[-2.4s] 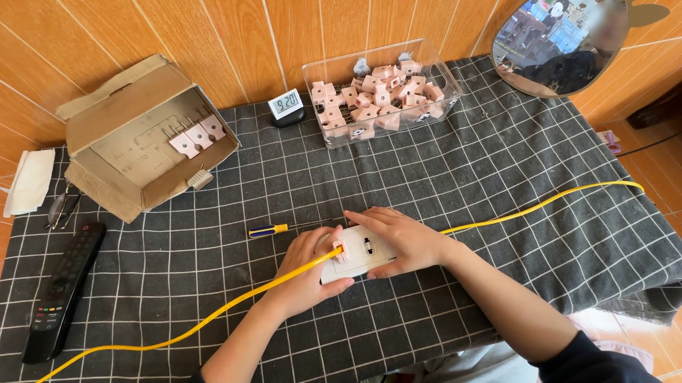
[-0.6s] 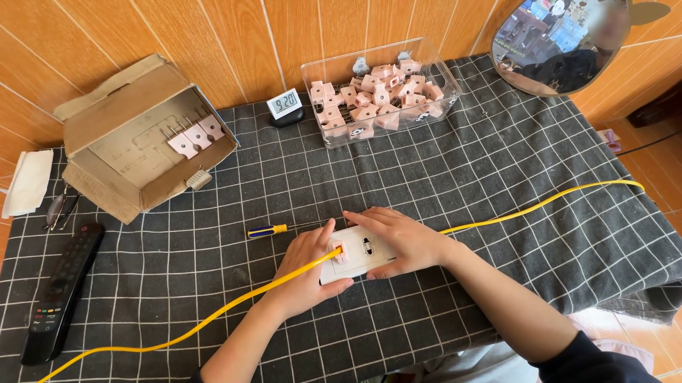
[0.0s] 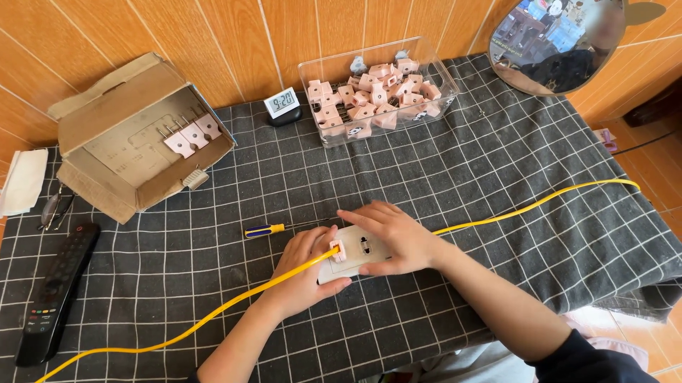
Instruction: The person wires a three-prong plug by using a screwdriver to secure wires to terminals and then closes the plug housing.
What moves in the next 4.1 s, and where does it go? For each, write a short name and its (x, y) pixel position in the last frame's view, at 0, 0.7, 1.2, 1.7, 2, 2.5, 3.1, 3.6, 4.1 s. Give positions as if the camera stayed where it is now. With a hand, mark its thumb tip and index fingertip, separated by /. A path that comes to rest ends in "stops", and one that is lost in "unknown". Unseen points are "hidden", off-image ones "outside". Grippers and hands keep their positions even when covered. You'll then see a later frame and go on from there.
pink plug with yellow cable: (337, 251) (373, 218) (361, 236) stops
right hand: (360, 273)/(339, 217) (366, 229)/(366, 211) (359, 248)/(355, 228) (356, 271)/(350, 225) (363, 275)/(345, 220) stops

